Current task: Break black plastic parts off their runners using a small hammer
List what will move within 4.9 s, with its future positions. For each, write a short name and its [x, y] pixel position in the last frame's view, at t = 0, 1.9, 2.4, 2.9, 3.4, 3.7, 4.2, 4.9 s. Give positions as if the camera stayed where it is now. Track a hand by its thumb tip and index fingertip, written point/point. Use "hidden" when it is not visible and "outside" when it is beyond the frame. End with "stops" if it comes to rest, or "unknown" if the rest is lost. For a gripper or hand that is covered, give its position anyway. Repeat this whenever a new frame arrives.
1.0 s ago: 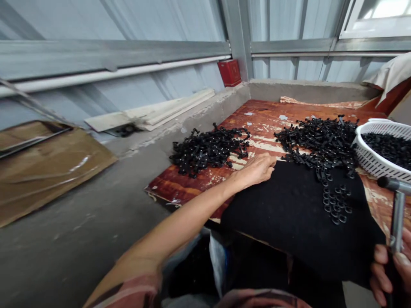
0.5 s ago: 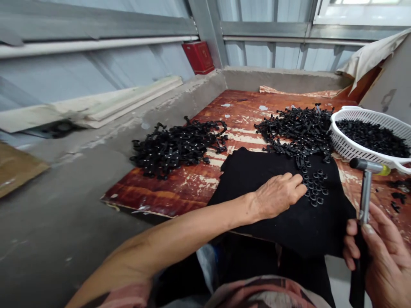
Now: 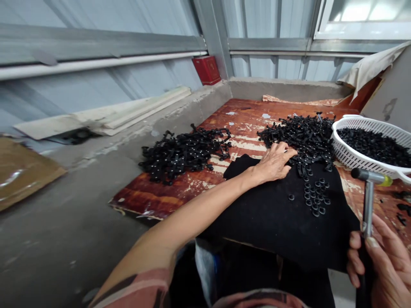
small hammer with yellow and black tips: [367, 218] [370, 221] [370, 223] [365, 223] [346, 222] [354, 227] [357, 230] [365, 226]
black plastic runner piece with arms: hidden hidden [279, 198] [322, 236] [316, 241] [319, 239] [303, 224] [283, 196]
left hand: [287, 165]/[295, 157] [273, 185]/[266, 174] [287, 196]/[283, 198] [333, 238]/[324, 225] [328, 247]/[326, 231] [338, 253]/[327, 242] [314, 228]/[302, 222] [284, 196]/[276, 195]
right hand: [367, 241]/[369, 216] [364, 240]/[370, 213] [356, 235]/[355, 227] [337, 247]/[348, 244] [332, 254]/[338, 251] [334, 251]/[340, 247] [338, 252]/[341, 247] [341, 249]/[347, 242]

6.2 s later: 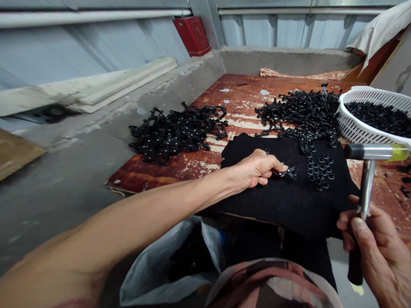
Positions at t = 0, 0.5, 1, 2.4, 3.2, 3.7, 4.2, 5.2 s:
small hammer with yellow and black tips: [365, 197] [346, 190] [324, 181] [362, 207] [367, 204] [368, 205] [368, 208] [340, 237]
black plastic runner piece with arms: [286, 172] [286, 172] [285, 172] [273, 173] [256, 177] [256, 177] [283, 175] [310, 237]
left hand: [284, 170]/[273, 167] [283, 168]/[277, 168] [285, 168]/[279, 169] [262, 176]/[273, 165] [302, 184]/[308, 169] [303, 187]/[305, 187] [283, 182]/[279, 181] [297, 251]/[306, 233]
right hand: [351, 218]/[349, 202] [346, 225]/[347, 191] [346, 219]/[338, 186] [349, 214]/[346, 208] [354, 214]/[351, 210] [356, 215]/[352, 210] [349, 217]/[348, 217] [321, 246]/[313, 229]

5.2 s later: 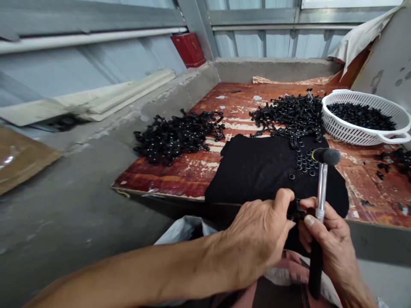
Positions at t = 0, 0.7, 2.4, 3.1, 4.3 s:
small hammer with yellow and black tips: [320, 208] [334, 205] [327, 198] [329, 199] [325, 199]
black plastic runner piece with arms: [297, 210] [275, 189] [279, 189] stops
left hand: [286, 221]/[293, 207] [287, 173]/[286, 170] [290, 172]/[290, 170] [287, 177]/[291, 170] [284, 178]/[290, 171]
right hand: [305, 215]/[300, 206] [322, 204]/[321, 201] [325, 212]/[328, 190] [328, 208]/[330, 188] [325, 212]/[325, 189]

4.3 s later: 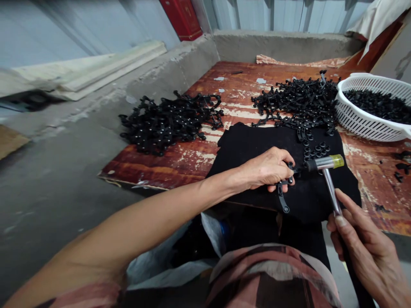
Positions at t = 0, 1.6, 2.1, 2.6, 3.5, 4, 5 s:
small hammer with yellow and black tips: [336, 204] [328, 194] [331, 195] [364, 209] [349, 209] [345, 206] [344, 212]
black plastic runner piece with arms: [283, 188] [283, 187] [281, 188] [287, 172] [275, 148] [265, 175] [291, 179]
left hand: [290, 176]/[296, 169] [290, 177]/[292, 180] [289, 178]/[290, 179] [286, 179]/[286, 176] [271, 167]/[269, 155] [255, 173]/[266, 169] [288, 173]/[286, 179]
right hand: [335, 220]/[336, 192] [350, 233]/[346, 200] [343, 233]/[338, 200] [353, 220]/[355, 200] [342, 221]/[342, 205] [347, 233]/[343, 203] [342, 231]/[343, 207]

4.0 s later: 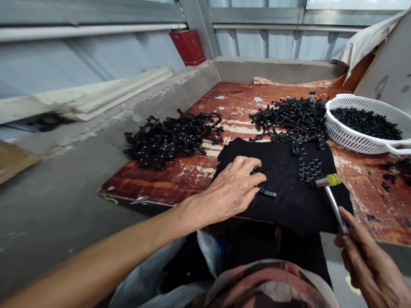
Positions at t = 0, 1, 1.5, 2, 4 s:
black plastic runner piece with arms: [262, 188] [287, 191] [286, 193] stops
left hand: [253, 186]/[263, 182] [284, 185]/[282, 191] [285, 187]/[284, 193] [285, 188]/[284, 194] [284, 189]/[280, 196]

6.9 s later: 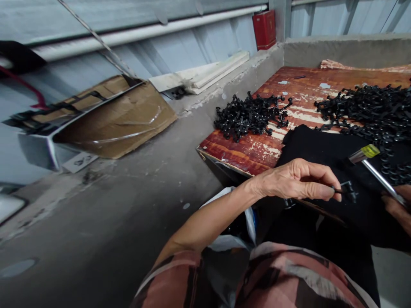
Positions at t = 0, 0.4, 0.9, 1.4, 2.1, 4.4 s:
black plastic runner piece with arms: [345, 191] [346, 200] [366, 188] [373, 187] [373, 188] [371, 183]
left hand: [341, 201]/[339, 199] [338, 205]/[338, 207] [356, 186]/[358, 189] [369, 186]/[366, 190] [367, 187]/[363, 191] [366, 188]/[359, 191]

